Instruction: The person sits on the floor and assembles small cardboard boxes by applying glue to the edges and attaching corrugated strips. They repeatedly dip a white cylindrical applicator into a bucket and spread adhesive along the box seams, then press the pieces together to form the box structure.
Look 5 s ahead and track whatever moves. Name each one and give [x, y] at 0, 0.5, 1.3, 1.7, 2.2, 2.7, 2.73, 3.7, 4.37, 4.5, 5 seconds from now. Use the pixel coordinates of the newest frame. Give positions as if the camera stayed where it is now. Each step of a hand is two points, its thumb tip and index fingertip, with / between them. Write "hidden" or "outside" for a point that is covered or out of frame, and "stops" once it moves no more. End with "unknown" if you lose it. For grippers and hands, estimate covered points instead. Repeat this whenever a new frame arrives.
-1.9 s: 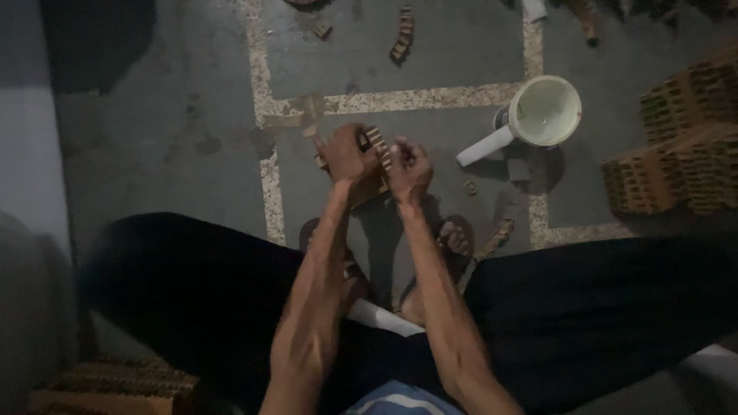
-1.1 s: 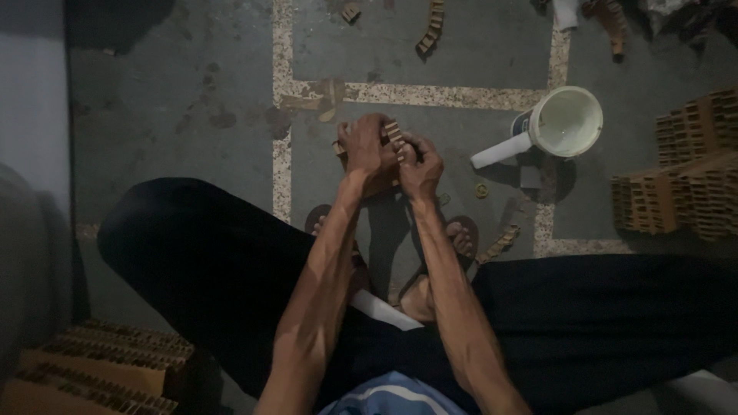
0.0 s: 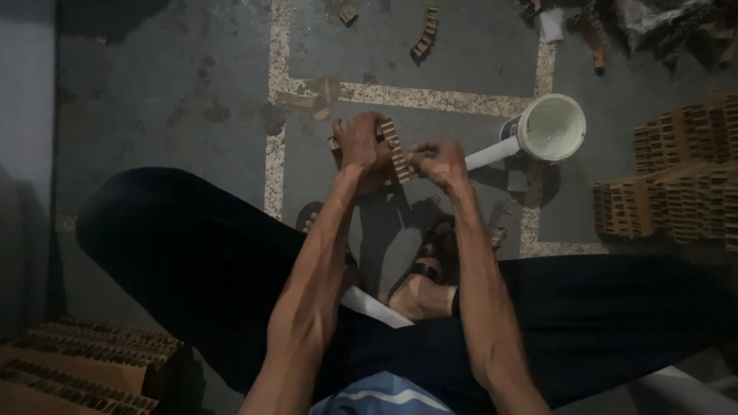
left hand: [391, 141]/[381, 117] [397, 151]/[381, 122] [393, 149]/[380, 118] [395, 147]/[381, 116] [381, 139]/[376, 107] [389, 147]/[364, 93] [387, 147]/[364, 92] [320, 148]/[310, 140] [384, 177]/[369, 171] [413, 192]/[381, 166] [401, 203]/[387, 177]
right hand: [413, 158]/[414, 153] [404, 154]/[410, 154] [408, 136]/[413, 109] [385, 190]/[414, 145] [383, 141]/[384, 105] [383, 147]/[384, 117] [383, 146]/[384, 119] [374, 165]/[381, 129] [377, 161]/[386, 126] [377, 160]/[388, 123] [376, 161]/[396, 128]

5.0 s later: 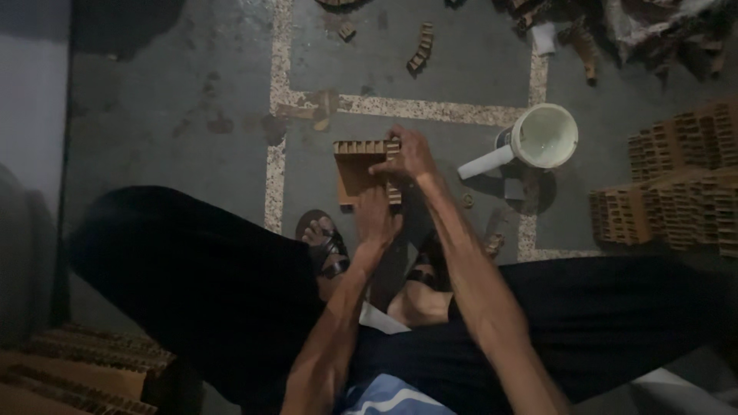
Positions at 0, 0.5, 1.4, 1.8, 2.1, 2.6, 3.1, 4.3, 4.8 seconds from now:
brown honeycomb cardboard corner box: [367, 173] [367, 172] [371, 170] [392, 164] [406, 170] [400, 198] [400, 237] [397, 244] [396, 248]
narrow corrugated cardboard strip: [494, 244] [494, 244] [494, 244] [488, 258] [485, 268] [488, 231] [462, 242] [440, 244] [437, 245]
left hand: [397, 215]/[383, 189] [403, 203]/[380, 177] [398, 202]/[387, 180] [368, 160]/[362, 160] [350, 159]/[377, 151] [341, 180]/[364, 178] [357, 208]/[371, 207] [374, 216]/[375, 214] [376, 221]/[374, 217]
right hand: [373, 173]/[392, 142] [372, 172]/[392, 146] [378, 163]/[416, 135] [495, 221]/[522, 233] [489, 244]/[520, 249] [503, 219]/[503, 204] [473, 217]/[473, 196] [451, 251]/[466, 186] [453, 255]/[462, 191]

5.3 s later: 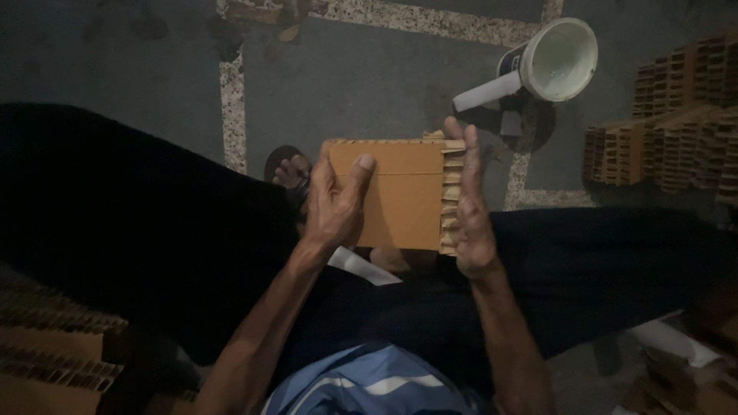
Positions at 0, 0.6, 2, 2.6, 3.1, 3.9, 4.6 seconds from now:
brown honeycomb cardboard corner box: [389, 193] [387, 189] [386, 170] [386, 168] [381, 161] [389, 167] [403, 177]
narrow corrugated cardboard strip: [452, 197] [450, 193] [452, 210] [452, 206] [449, 221] [484, 199] [490, 190]
left hand: [367, 159]/[364, 156] [366, 158]/[361, 151] [359, 138]/[356, 131] [361, 137]/[354, 129] [355, 131]/[349, 124] [363, 142]/[356, 124] [377, 154]/[368, 139]
right hand: [461, 204]/[472, 125] [460, 201]/[470, 122] [450, 201]/[471, 140] [449, 195]/[469, 140] [453, 202]/[464, 155] [496, 165]/[503, 137] [478, 154]/[483, 131]

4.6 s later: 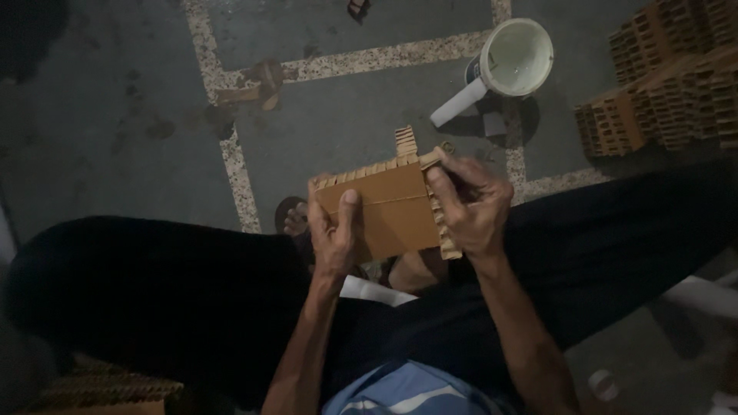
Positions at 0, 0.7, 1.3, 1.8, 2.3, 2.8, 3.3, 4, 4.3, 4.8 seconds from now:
brown honeycomb cardboard corner box: [381, 206] [381, 207] [383, 207] [381, 205] [386, 196] [382, 190] [376, 187] [390, 200] [391, 196] [392, 191]
narrow corrugated cardboard strip: [441, 206] [441, 211] [441, 211] [438, 210] [437, 244] [440, 258] [431, 270] [464, 268] [455, 272] [431, 287]
left hand: [349, 193]/[342, 180] [349, 198]/[341, 183] [346, 194]/[346, 181] [345, 192]/[346, 180] [329, 189]/[342, 178] [312, 184]/[329, 177] [306, 184]/[321, 171] [319, 179]/[353, 168] stops
right hand: [436, 172]/[435, 151] [434, 178]/[434, 158] [440, 174]/[442, 154] [432, 175]/[432, 151] [431, 215]/[433, 192] [433, 224]/[431, 202] [426, 245]/[422, 221] [461, 231]/[462, 203] [442, 231]/[445, 204] [417, 248]/[412, 222]

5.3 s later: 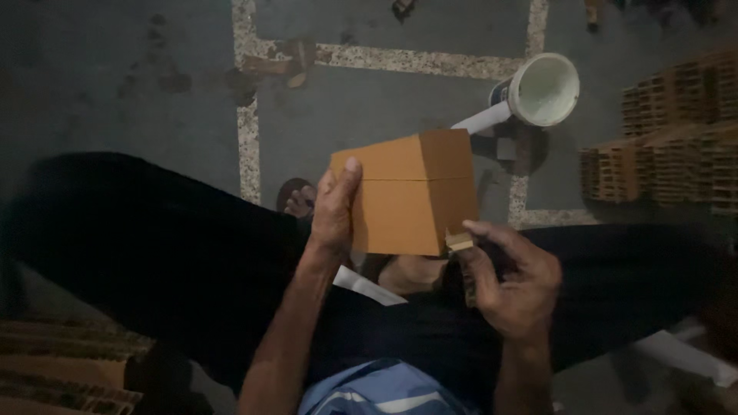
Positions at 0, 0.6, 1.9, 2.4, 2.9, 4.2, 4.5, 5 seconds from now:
brown honeycomb cardboard corner box: [409, 194] [405, 205] [418, 217] [418, 218] [417, 219] [414, 224] stops
narrow corrugated cardboard strip: [467, 271] [457, 241] [476, 219] [476, 199] [474, 201] stops
left hand: [353, 162]/[377, 168] [368, 169]/[382, 171] [382, 178]/[394, 176] [388, 183]/[397, 178] [388, 182]/[397, 178] [386, 184]/[397, 179] [385, 186]/[396, 182] [386, 187]/[399, 186]
right hand: [465, 242]/[468, 221] [471, 216]/[464, 207] [479, 189]/[476, 183] [483, 171]/[481, 167] [480, 169]/[481, 165] [481, 174]/[481, 170] [479, 187]/[477, 181] [484, 180]/[478, 174]

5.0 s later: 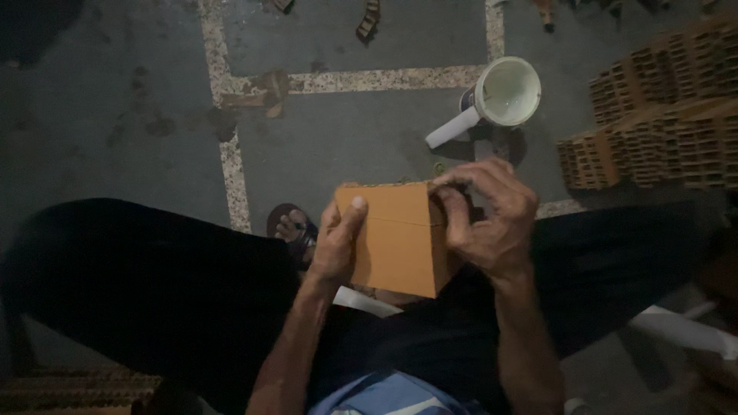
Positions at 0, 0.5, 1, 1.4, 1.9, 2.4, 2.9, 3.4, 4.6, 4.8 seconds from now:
brown honeycomb cardboard corner box: [397, 236] [415, 243] [403, 240] [388, 221] [384, 219] [387, 225] [392, 228] [393, 224] [383, 212] [389, 215]
narrow corrugated cardboard strip: [444, 212] [488, 237] [452, 229] [459, 246] [451, 247] [453, 246] [455, 243] [457, 242] [441, 229] [454, 205]
left hand: [362, 204]/[375, 201] [352, 196]/[380, 201] [353, 196]/[383, 206] [348, 200]/[357, 190] [347, 202]/[350, 192] [351, 202]/[355, 197] [354, 205]/[356, 193] [355, 201]/[358, 195] [345, 189]/[354, 183] [338, 194]/[352, 185]
right hand: [449, 187]/[442, 182] [489, 201]/[493, 195] [453, 207]/[454, 193] [455, 192]/[454, 184] [445, 194]/[439, 191] [445, 193]/[439, 193] [448, 189]/[441, 185] [459, 192]/[453, 190] [433, 175]/[432, 164] [461, 149]/[454, 142]

